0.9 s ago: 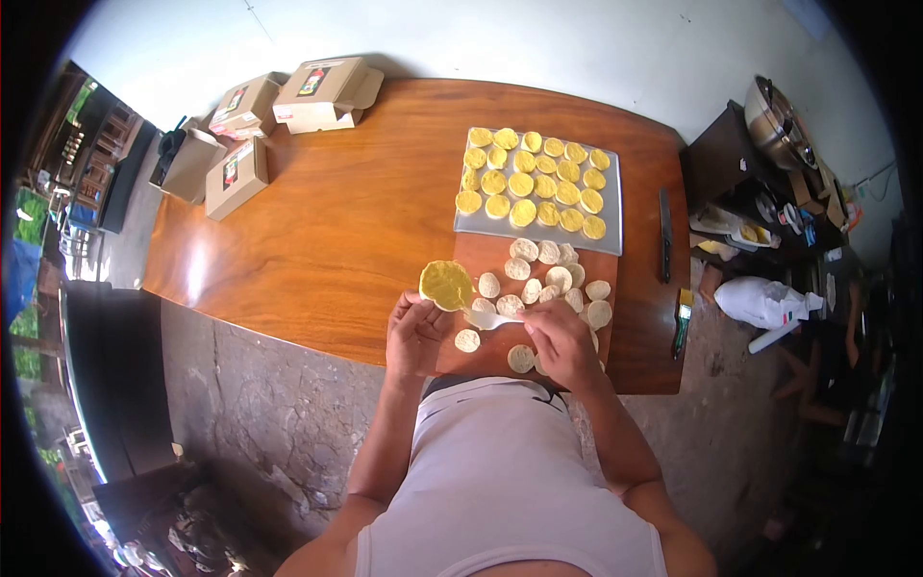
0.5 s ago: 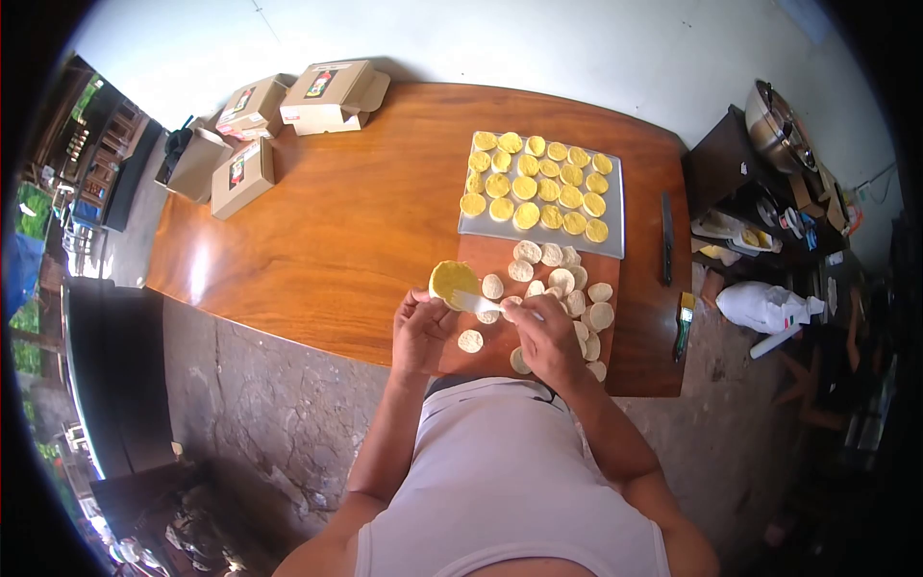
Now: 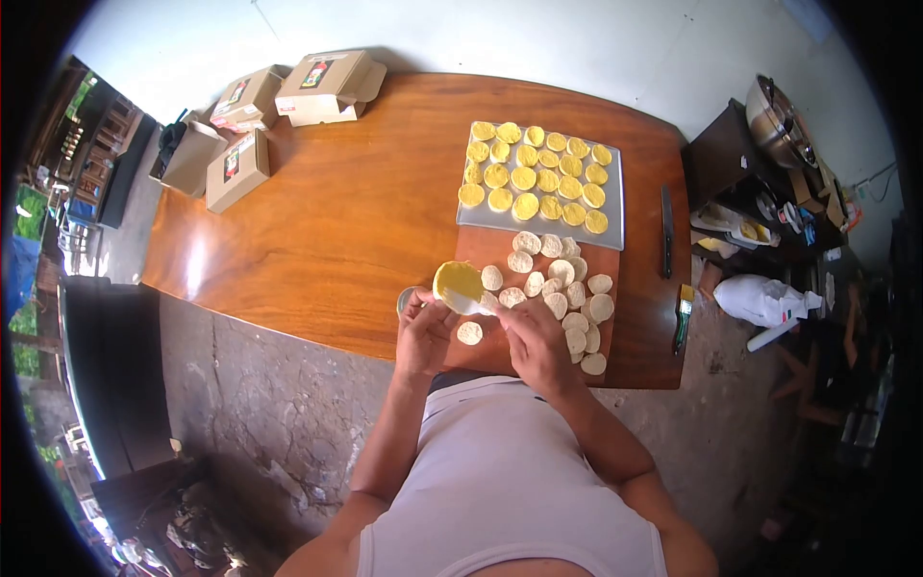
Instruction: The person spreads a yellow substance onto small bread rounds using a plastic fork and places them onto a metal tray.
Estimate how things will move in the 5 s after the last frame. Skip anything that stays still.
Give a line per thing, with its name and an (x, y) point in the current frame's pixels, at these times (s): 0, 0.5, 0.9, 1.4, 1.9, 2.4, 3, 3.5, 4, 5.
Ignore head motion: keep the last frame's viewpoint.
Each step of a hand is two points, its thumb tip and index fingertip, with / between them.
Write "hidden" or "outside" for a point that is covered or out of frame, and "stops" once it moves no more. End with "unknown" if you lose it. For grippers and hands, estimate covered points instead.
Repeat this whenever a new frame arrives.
bread round with yellow spread: (457, 284) (454, 293) (450, 293) (447, 290) (439, 299) (427, 304) (425, 294) (449, 297) (499, 313) (496, 273)
white plastic fork: (475, 306) (478, 313) (478, 305) (492, 284) (471, 297) (457, 295) (490, 288) (484, 300) (546, 311) (522, 304)
left hand: (435, 301)/(433, 297) (433, 309)/(427, 302) (432, 306)/(422, 302) (424, 302)/(421, 301) (414, 310)/(409, 307) (404, 312)/(398, 309) (399, 301)/(398, 298) (423, 304)/(420, 298) (480, 301)/(504, 296) (477, 285)/(488, 276)
right hand: (514, 319)/(506, 305) (499, 323)/(493, 314) (495, 314)/(496, 311) (519, 297)/(520, 293) (505, 304)/(498, 296) (490, 305)/(484, 297) (520, 302)/(515, 293) (517, 319)/(510, 304) (565, 323)/(559, 320) (547, 320)/(543, 316)

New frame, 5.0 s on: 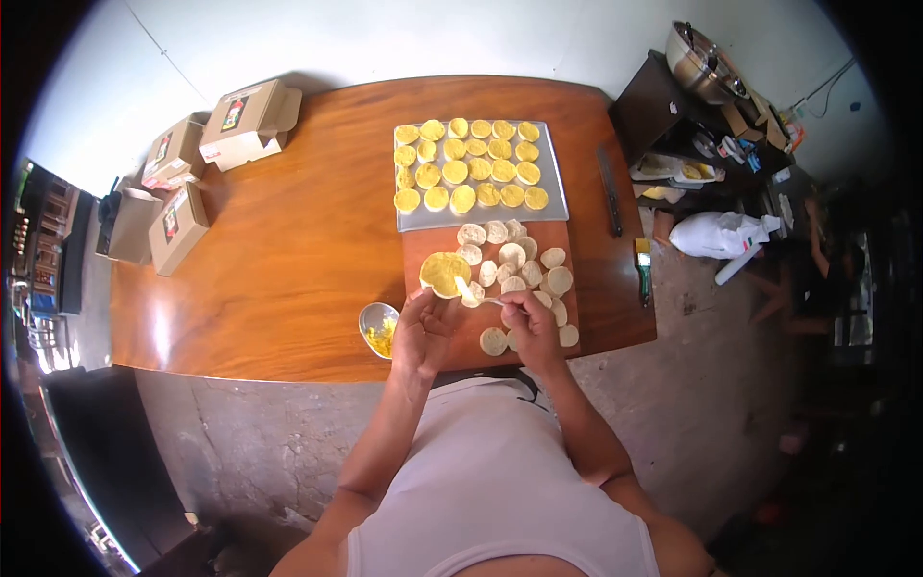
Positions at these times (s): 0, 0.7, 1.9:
white plastic fork: (477, 297) (461, 294) (510, 275)
left hand: (428, 290)/(437, 278) (426, 297)/(417, 298) (441, 286)/(435, 284)
right hand: (506, 307)/(502, 305) (484, 314)/(482, 305) (524, 294)/(517, 290)

